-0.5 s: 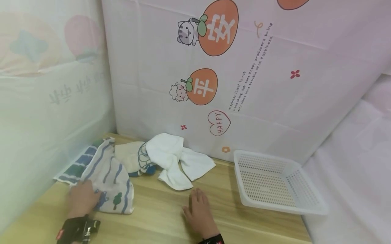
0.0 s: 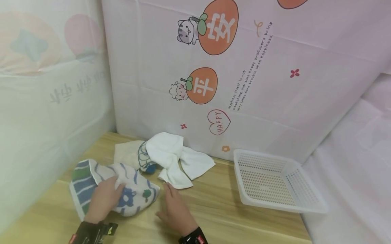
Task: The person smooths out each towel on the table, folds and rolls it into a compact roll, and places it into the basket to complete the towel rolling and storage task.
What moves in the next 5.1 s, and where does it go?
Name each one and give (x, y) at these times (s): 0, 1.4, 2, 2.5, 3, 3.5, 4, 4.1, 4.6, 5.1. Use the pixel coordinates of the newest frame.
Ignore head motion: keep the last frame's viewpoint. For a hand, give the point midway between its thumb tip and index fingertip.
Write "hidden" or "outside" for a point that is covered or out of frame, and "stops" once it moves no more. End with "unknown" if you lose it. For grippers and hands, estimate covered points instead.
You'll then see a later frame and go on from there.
blue and green wavy-striped towel: (115, 186) (165, 193) (168, 197) (172, 197) (170, 196) (158, 191) (174, 203) (176, 203) (177, 205) (178, 200)
left hand: (124, 180) (173, 185) (169, 183) (175, 170) (183, 168) (210, 188) (180, 187) (169, 183) (135, 180) (126, 166)
right hand: (164, 198) (189, 196) (209, 190) (218, 191) (215, 192) (205, 187) (220, 187) (224, 186) (237, 188) (263, 186)

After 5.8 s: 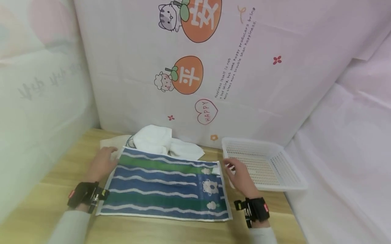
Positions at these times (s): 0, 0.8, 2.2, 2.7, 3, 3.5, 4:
left hand: (122, 155) (122, 207) (115, 196) (111, 188) (110, 178) (118, 156) (122, 153)
right hand: (227, 166) (215, 215) (221, 211) (227, 210) (230, 198) (226, 175) (222, 172)

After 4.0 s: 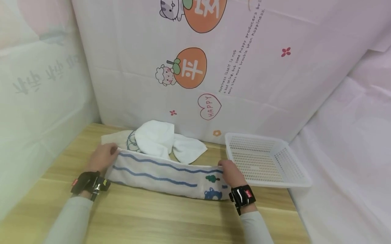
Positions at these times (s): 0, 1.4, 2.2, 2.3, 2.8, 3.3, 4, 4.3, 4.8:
blue and green wavy-striped towel: (167, 176) (166, 175) (168, 176) (171, 176) (188, 175) (184, 179) (193, 181) stops
left hand: (122, 149) (116, 171) (144, 140) (155, 141) (200, 172) (209, 191) (186, 178) (184, 178) (183, 163)
right hand: (225, 169) (210, 183) (198, 174) (195, 171) (203, 167) (203, 179) (220, 170) (222, 170) (201, 183)

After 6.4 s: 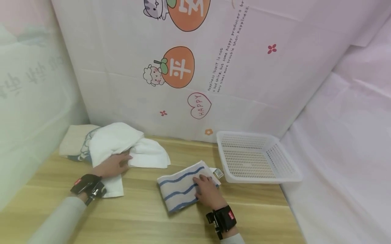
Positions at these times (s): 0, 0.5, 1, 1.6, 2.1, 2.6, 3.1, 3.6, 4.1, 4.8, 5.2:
blue and green wavy-striped towel: (185, 186) (183, 187) (183, 181) (183, 174) (185, 171) (183, 172) (183, 172) (184, 175) (183, 178) (185, 180) (183, 181)
plain white towel: (120, 144) (114, 146) (110, 145) stops
beige towel with blue cartoon print: (79, 142) (72, 141) stops
left hand: (134, 162) (127, 164) (172, 184) (183, 195) (184, 189) (185, 182) (184, 181) (183, 183) (188, 184) (187, 189) (184, 190)
right hand: (198, 186) (196, 185) (193, 178) (189, 174) (191, 194) (189, 185) (190, 187) (190, 181) (191, 185) stops

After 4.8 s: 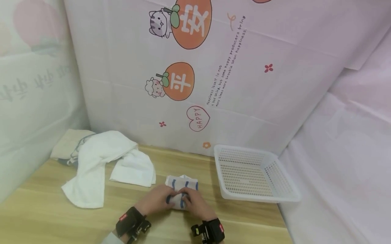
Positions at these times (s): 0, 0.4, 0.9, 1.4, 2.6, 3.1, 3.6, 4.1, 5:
blue and green wavy-striped towel: (180, 192) (177, 193) (177, 196) (174, 197) (177, 198) (177, 196) (198, 172) (241, 161) (226, 166)
left hand: (181, 201) (178, 202) (179, 195) (178, 188) (181, 199) (180, 197) (203, 173) (232, 168) (231, 188)
right hand: (183, 197) (184, 200) (183, 196) (184, 195) (181, 202) (183, 204) (204, 178) (249, 173) (229, 173)

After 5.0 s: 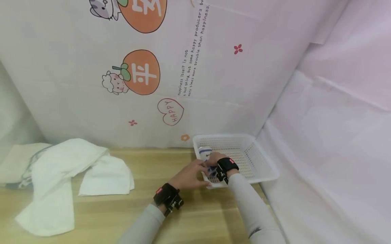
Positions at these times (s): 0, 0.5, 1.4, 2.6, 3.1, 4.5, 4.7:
plain white towel: (71, 163) (71, 163) (70, 163) (111, 174) (112, 175) (117, 188) (116, 188)
left hand: (213, 182) (187, 176) (80, 187) (98, 187) (82, 170) (82, 174) (88, 199)
right hand: (211, 165) (209, 143) (124, 196) (186, 194) (181, 197) outside (176, 223)

